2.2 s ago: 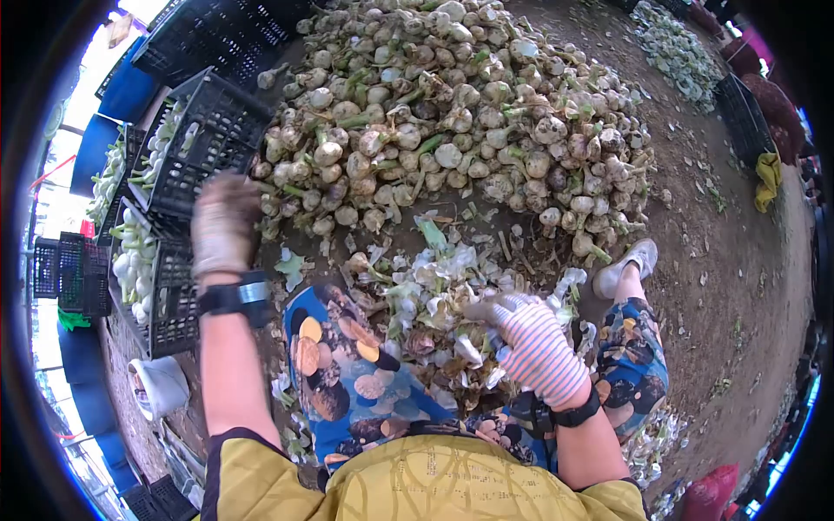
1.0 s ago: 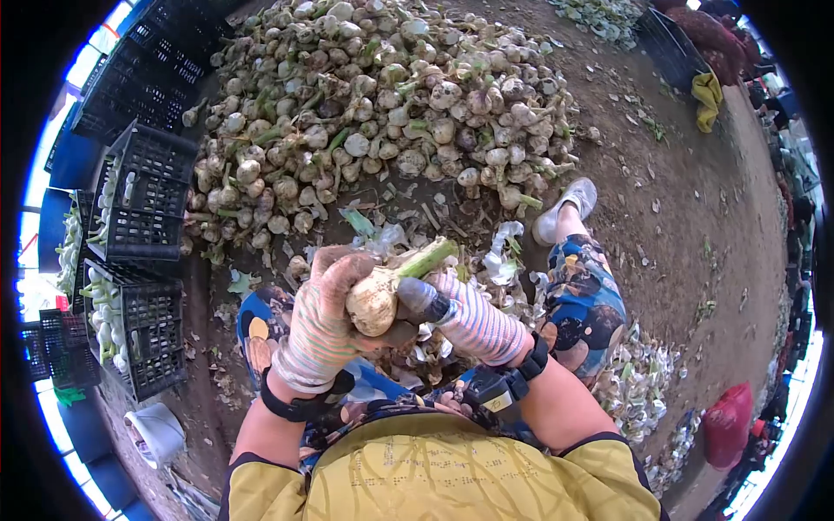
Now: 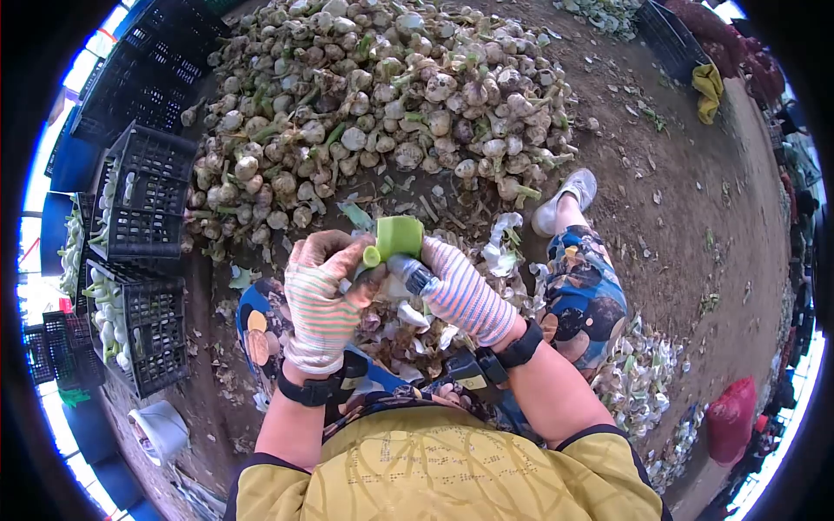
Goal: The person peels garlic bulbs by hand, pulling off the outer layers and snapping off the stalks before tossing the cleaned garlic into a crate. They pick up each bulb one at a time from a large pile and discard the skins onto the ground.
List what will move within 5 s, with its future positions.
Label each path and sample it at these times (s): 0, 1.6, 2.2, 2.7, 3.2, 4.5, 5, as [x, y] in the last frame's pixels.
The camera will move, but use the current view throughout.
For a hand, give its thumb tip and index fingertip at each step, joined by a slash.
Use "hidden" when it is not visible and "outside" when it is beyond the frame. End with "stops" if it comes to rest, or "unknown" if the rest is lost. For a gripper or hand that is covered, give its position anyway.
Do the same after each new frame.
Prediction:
small garlic bulb with thin stalk: [295, 261] [295, 261] [338, 243] [367, 294] [390, 278] [248, 220] hidden
garlic bulb with long thin stalk: [302, 216] [302, 216] [302, 216] [302, 216] [302, 216] [302, 216] [303, 197]
left hand: [381, 269]/[368, 244] [157, 250]/[159, 239] [341, 259]/[344, 225] [392, 307]/[374, 260] [418, 298]/[377, 236] [217, 224]/[228, 218] [294, 216]/[302, 198]
right hand: [400, 265]/[384, 254] [358, 299]/[352, 268] [360, 272]/[376, 255] [381, 280]/[367, 279] [410, 275]/[398, 247] [411, 254]/[403, 232] [408, 293]/[380, 269]

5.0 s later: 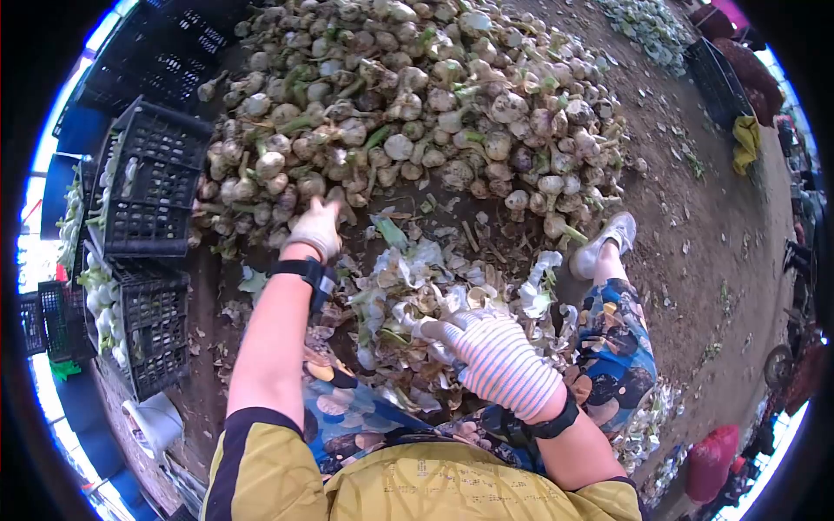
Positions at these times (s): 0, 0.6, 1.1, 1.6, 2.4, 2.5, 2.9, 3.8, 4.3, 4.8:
garlic bulb with long thin stalk: [334, 204] [435, 317] [471, 379] [464, 410] [462, 371] [470, 360] [455, 346] [432, 369] [401, 365] [231, 271]
left hand: [323, 228]/[333, 208] [470, 359]/[475, 297] [472, 388]/[512, 363] [510, 467]/[506, 372] [458, 382]/[491, 319] [502, 386]/[478, 311] [495, 380]/[474, 311] [480, 418]/[441, 331] [367, 339]/[414, 309] [196, 271]/[226, 250]
right hand: [463, 358]/[435, 329] [441, 351]/[456, 330] [515, 381]/[494, 356] [516, 427]/[487, 392] [516, 373]/[502, 339] [510, 352]/[501, 317] [485, 353]/[480, 321] [478, 357]/[467, 326] [471, 374]/[447, 362] [477, 353]/[468, 335]

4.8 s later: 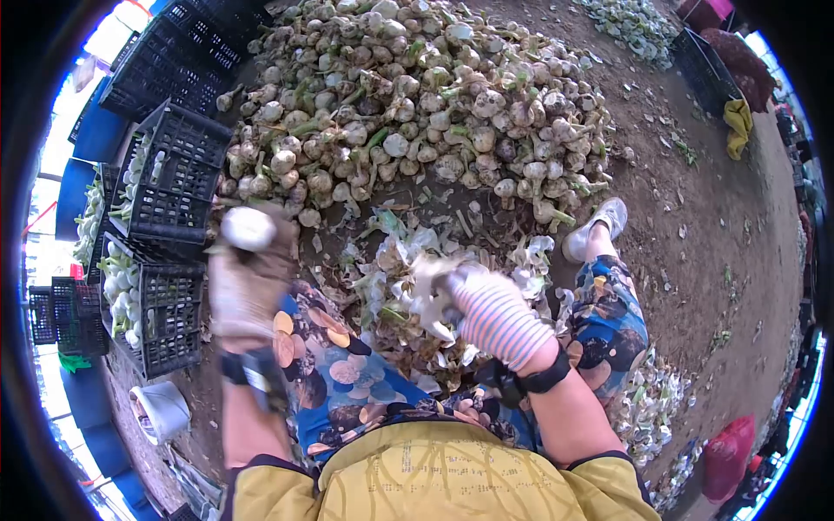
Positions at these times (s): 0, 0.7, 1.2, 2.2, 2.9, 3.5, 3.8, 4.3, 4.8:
large garlic bulb with green stalk: hidden [280, 158] [411, 269] [445, 320] [441, 342] [428, 310] [419, 273] [416, 276] [351, 286]
left hand: [219, 223]/[246, 209] [280, 144]/[279, 147] [428, 306]/[413, 237] [480, 359]/[450, 283] [470, 366]/[445, 308] [440, 330]/[445, 250] [386, 248]/[405, 224] [370, 239]/[424, 223] [316, 246]/[363, 228]
right hand: [461, 308]/[452, 291] [446, 307]/[427, 279] [439, 244]/[421, 265] [487, 301]/[453, 301] [486, 340]/[455, 318] [488, 288]/[470, 263] [479, 277]/[458, 256] [482, 267]/[461, 258] [409, 328]/[418, 254]

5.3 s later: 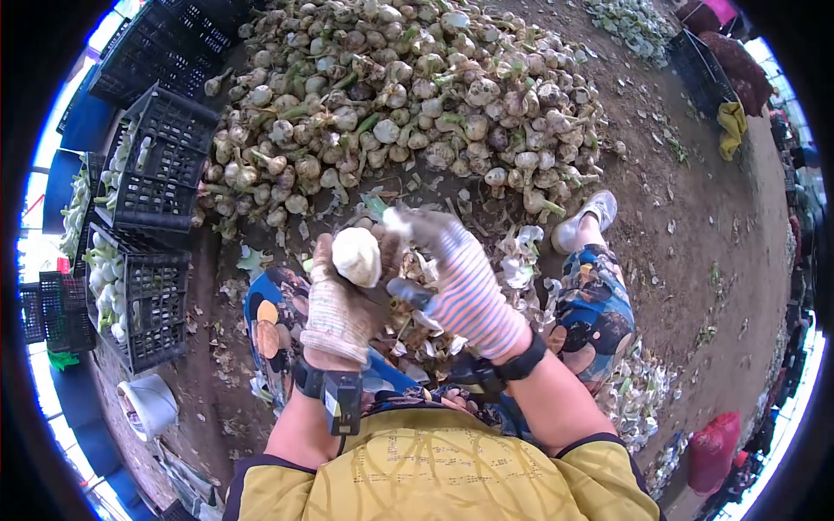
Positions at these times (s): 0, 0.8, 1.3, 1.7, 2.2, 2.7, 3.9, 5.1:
large garlic bulb with green stalk: [356, 255] [309, 236] hidden hidden hidden hidden hidden hidden
garlic bulb with ragged stalk: [297, 203] [297, 203] [311, 204] [321, 205] [425, 251] [465, 286] [457, 261] [432, 267]
left hand: [324, 234]/[363, 228] [275, 210]/[309, 205] [295, 187]/[299, 199] [321, 203]/[317, 204] [427, 280]/[417, 230] [445, 293]/[471, 277] [413, 230]/[412, 213] [365, 242]/[376, 227]
right hand: [397, 274]/[403, 222] [440, 204]/[435, 203] [389, 296]/[413, 288] [442, 246]/[431, 223] [440, 228]/[419, 249] [472, 268]/[444, 258] [462, 267]/[455, 228] [440, 311]/[431, 266]

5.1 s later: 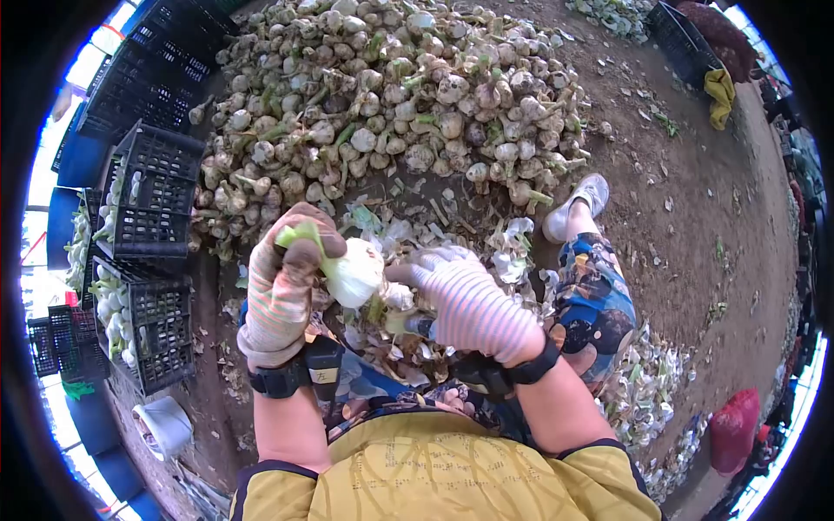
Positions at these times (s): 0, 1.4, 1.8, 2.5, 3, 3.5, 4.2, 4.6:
garlic bulb with ragged stalk: [353, 272] [132, 278] hidden hidden hidden hidden hidden hidden
garlic bulb with straight green stalk: hidden hidden [294, 182] [388, 232] [402, 307] [407, 328] [406, 320] [410, 270]
left hand: [311, 254]/[327, 238] [123, 294]/[127, 284] [306, 174]/[306, 172] [395, 220]/[401, 216] [426, 337]/[415, 275] [434, 358]/[413, 289] [439, 333]/[420, 245] [403, 275]/[394, 256]
right hand: [414, 314]/[400, 270] [405, 292]/[401, 278] [423, 320]/[406, 296] [403, 244]/[406, 244] [417, 295]/[401, 294] [422, 321]/[401, 319] [437, 288]/[414, 265] [455, 260]/[440, 235]

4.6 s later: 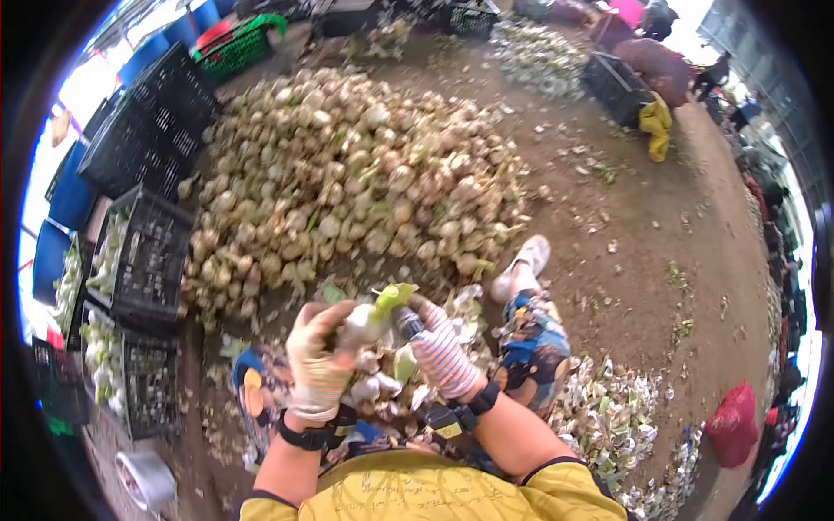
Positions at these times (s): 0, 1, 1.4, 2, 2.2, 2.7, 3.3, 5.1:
garlic bulb with straight green stalk: [365, 323] [302, 314] [326, 322] [324, 327] [307, 325] [278, 321] hidden hidden
left hand: [358, 325]/[352, 312] [280, 317]/[280, 310] [315, 332]/[306, 319] [298, 324]/[297, 319] [280, 324]/[281, 323] [252, 335]/[263, 317] [151, 274]/[160, 273] [394, 366]/[387, 321]
right hand: [398, 315]/[386, 298] [348, 355]/[337, 335] [345, 323]/[341, 344] [336, 354]/[342, 361] [338, 338]/[346, 322] [355, 294]/[351, 287] [333, 364]/[351, 351] [392, 334]/[373, 327]

